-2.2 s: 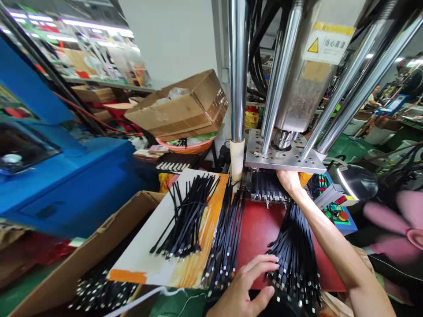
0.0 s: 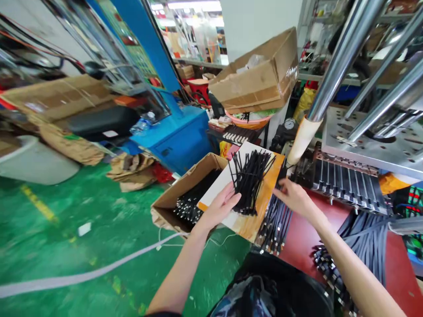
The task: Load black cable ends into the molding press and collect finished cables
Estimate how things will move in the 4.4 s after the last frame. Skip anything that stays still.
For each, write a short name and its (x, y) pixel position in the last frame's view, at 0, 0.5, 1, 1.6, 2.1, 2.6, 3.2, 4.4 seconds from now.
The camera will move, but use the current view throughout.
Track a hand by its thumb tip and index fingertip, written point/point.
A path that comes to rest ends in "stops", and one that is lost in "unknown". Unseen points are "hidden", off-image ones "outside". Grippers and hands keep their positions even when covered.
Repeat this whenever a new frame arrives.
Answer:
flat black cable: hidden hidden hidden (336, 251) (332, 270) (338, 240) (330, 235) (321, 173)
flat black cable: hidden hidden hidden hidden (356, 256) (339, 254) (337, 235) (328, 172)
right hand: (269, 192)/(277, 192) (286, 238)/(288, 246) (325, 238)/(327, 242) (328, 316)/outside (338, 250)/(325, 253) (334, 255)/(324, 249) (327, 234)/(330, 250) (324, 168)/(323, 171)

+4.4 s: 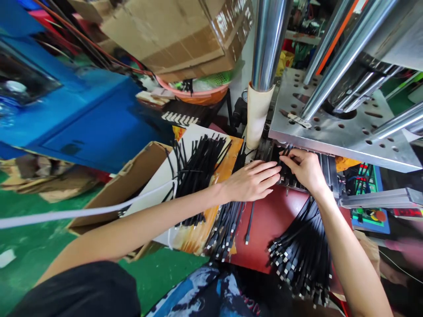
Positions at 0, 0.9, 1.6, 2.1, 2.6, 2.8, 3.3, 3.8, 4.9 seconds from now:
flat black cable: hidden hidden hidden (251, 258) (289, 277) (277, 278) (286, 266) (279, 241) (293, 166)
flat black cable: hidden hidden (318, 230) (347, 284) (296, 246) (296, 245) (292, 262) (283, 239) (299, 165)
left hand: (270, 189)/(282, 179) (287, 158)/(285, 147) (239, 209)/(233, 215) (265, 231)/(253, 240) (287, 312)/outside (276, 295)/(269, 300) (303, 246)/(299, 250) (305, 207)/(296, 206) (287, 193)/(298, 181)
right hand: (281, 157)/(282, 160) (294, 150)/(287, 143) (309, 236)/(313, 247) (343, 291)/(336, 296) (292, 288)/(280, 271) (289, 249)/(280, 252) (287, 258)/(282, 253) (265, 250)/(270, 267) (296, 154)/(297, 156)

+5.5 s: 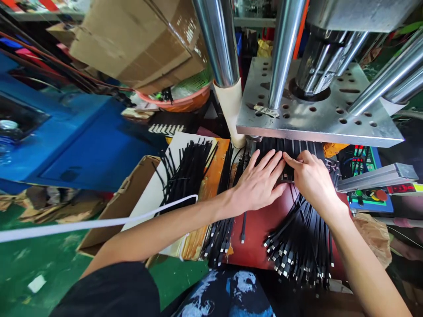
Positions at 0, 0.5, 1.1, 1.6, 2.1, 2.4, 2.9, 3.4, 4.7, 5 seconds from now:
flat black cable: (288, 148) (285, 151) (282, 155) stops
flat black cable: hidden hidden (223, 224) (286, 234) (285, 261) (284, 258) (281, 262) (271, 237) (296, 157) (296, 151)
flat black cable: hidden hidden hidden (280, 273) (295, 242) (300, 241) (290, 265) (277, 239) (306, 158) (304, 156)
left hand: (284, 183)/(286, 160) (282, 138)/(280, 142) (238, 206)/(232, 214) (294, 258)/(284, 264) (279, 286)/(271, 298) (283, 278)/(282, 262) (311, 262)/(299, 255) (298, 190)/(287, 192) (298, 192)/(301, 172) (306, 179)/(302, 157)
right hand: (297, 165)/(284, 153) (294, 132)/(285, 126) (317, 243)/(322, 250) (282, 277)/(286, 299) (280, 291)/(280, 287) (286, 258)/(283, 271) (283, 262)/(280, 271) (261, 248)/(267, 263) (306, 152)/(301, 152) (311, 162)/(300, 148)

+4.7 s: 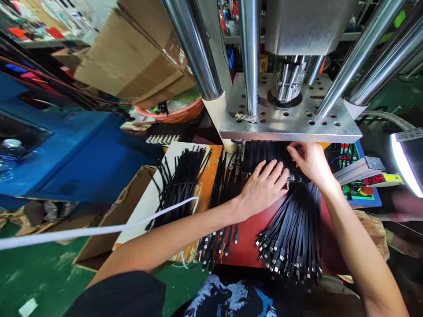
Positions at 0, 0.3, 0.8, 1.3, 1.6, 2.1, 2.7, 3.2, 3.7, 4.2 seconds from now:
flat black cable: hidden hidden hidden hidden hidden (226, 216) (249, 234) (275, 243) (275, 251) (274, 254)
flat black cable: hidden hidden hidden hidden hidden hidden (316, 236) (270, 269) (291, 245) (288, 249)
left hand: (285, 190)/(287, 172) (291, 178)/(287, 158) (283, 166)/(285, 151) (282, 148)/(282, 143) (283, 141)/(279, 145) (234, 206)/(228, 213) (258, 234)/(258, 227) (283, 255)/(271, 257) (277, 261)/(281, 253) (289, 245)/(293, 240)
right hand: (289, 153)/(286, 153) (296, 162)/(286, 150) (296, 161)/(286, 151) (293, 152)/(287, 143) (295, 151)/(287, 140) (299, 221)/(304, 228) (315, 225)/(315, 225) (270, 273)/(274, 289) (279, 255)/(281, 273) (282, 255)/(276, 247)

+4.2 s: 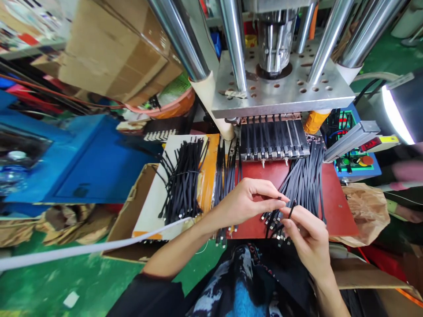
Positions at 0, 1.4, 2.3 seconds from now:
flat black cable: (274, 216) (290, 135) hidden
flat black cable: (289, 214) (296, 134) hidden
left hand: (288, 207)/(291, 203) (285, 160)/(292, 152) (298, 135)/(293, 121)
right hand: (283, 221)/(277, 213) (289, 129)/(298, 138) (304, 132)/(293, 118)

